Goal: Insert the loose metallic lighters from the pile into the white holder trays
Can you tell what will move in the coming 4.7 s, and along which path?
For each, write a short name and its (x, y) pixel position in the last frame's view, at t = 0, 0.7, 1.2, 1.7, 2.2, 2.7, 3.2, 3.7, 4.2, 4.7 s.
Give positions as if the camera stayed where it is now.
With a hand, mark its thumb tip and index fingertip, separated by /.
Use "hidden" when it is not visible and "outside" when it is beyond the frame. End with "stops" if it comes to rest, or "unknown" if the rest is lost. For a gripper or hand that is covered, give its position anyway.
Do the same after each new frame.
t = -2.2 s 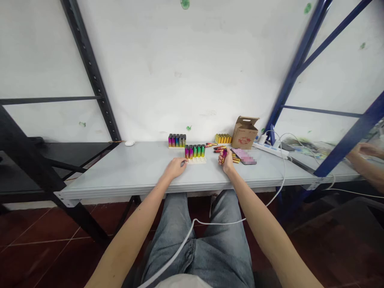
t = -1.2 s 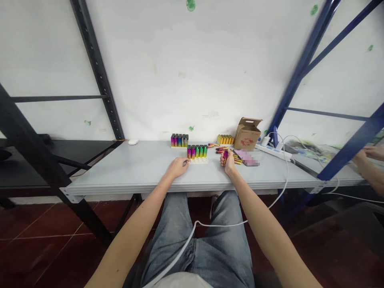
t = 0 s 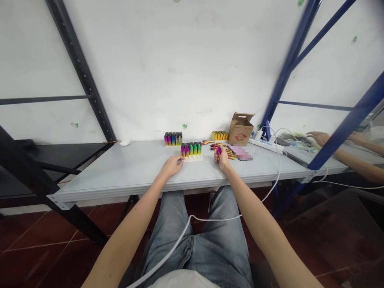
purple and gold metallic lighter: (219, 152) (215, 149) (194, 151) (191, 152) stops
right hand: (220, 144)/(217, 153) (215, 146)/(215, 149) (195, 149)/(196, 148) (194, 150)/(192, 146) (194, 153)/(192, 144) (209, 151)/(209, 148) (207, 154)/(206, 154) (207, 153)/(209, 148) (203, 155)/(205, 156) unknown

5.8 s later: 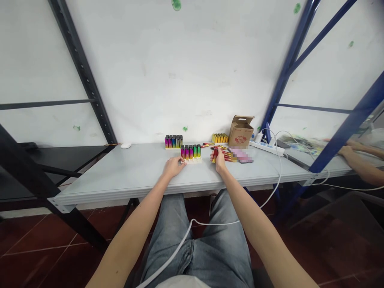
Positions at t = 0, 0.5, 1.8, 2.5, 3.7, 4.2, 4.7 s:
red and gold metallic lighter: (215, 154) (216, 154) (197, 153) stops
right hand: (219, 146)/(214, 153) (218, 147)/(214, 152) (198, 153)/(197, 147) (198, 153)/(198, 146) (208, 158)/(208, 156) (212, 146)/(207, 149) (214, 147)/(211, 155)

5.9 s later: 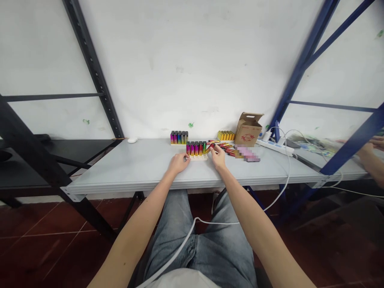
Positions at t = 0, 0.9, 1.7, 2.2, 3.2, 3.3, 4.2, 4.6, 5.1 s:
right hand: (211, 148)/(210, 147) (209, 151)/(211, 143) (206, 152)/(210, 142) (208, 153)/(207, 143) (222, 157)/(221, 152) (221, 156)/(221, 155) (215, 144)/(216, 147) (219, 142)/(215, 146) (223, 144)/(218, 149)

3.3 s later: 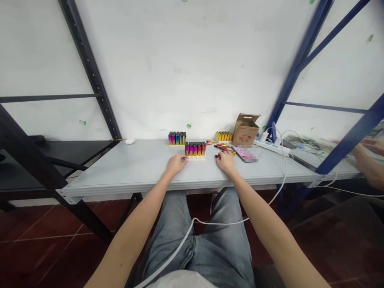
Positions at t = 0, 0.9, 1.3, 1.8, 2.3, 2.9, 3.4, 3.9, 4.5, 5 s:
red and gold metallic lighter: (217, 156) (212, 152) (214, 152) (215, 151) (215, 151) (210, 147) (200, 151) (194, 151) stops
right hand: (219, 157)/(218, 155) (213, 145)/(213, 147) (217, 143)/(213, 147) (221, 144)/(215, 150) (220, 143)/(214, 149) (209, 145)/(206, 145) (202, 147)/(202, 145) (197, 149)/(195, 145) (199, 148)/(199, 140) (220, 155)/(221, 153)

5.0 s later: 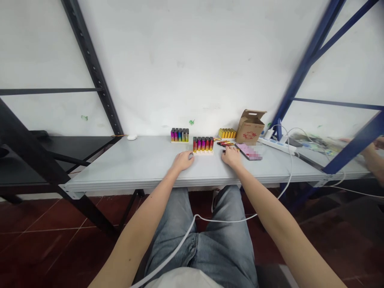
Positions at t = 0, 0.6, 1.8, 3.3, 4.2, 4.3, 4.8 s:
red and gold metallic lighter: (224, 152) (220, 142) (219, 147) (200, 147) stops
right hand: (224, 153)/(225, 150) (224, 135)/(219, 138) (224, 140)/(218, 146) (199, 145)/(196, 142) (201, 145)/(199, 141) stops

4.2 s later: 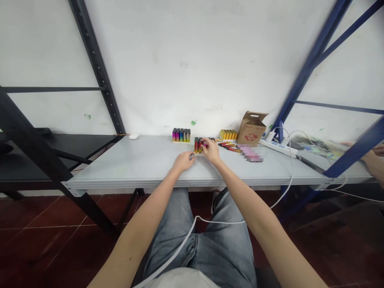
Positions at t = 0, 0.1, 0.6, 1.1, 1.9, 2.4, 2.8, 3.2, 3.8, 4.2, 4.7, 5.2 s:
red and gold metallic lighter: hidden hidden hidden hidden (224, 152) (213, 145) (213, 150) (214, 150) (215, 150) (214, 150) (214, 151) (211, 149)
right hand: (203, 146)/(200, 141) (202, 146)/(200, 141) (204, 146)/(201, 143) (206, 147)/(203, 139) (224, 152)/(224, 152) (210, 142)/(212, 142) (216, 140)/(211, 148) (217, 143)/(214, 149) (218, 141)/(214, 149) (216, 144)/(214, 151) (216, 143)/(212, 150) (211, 143)/(210, 146)

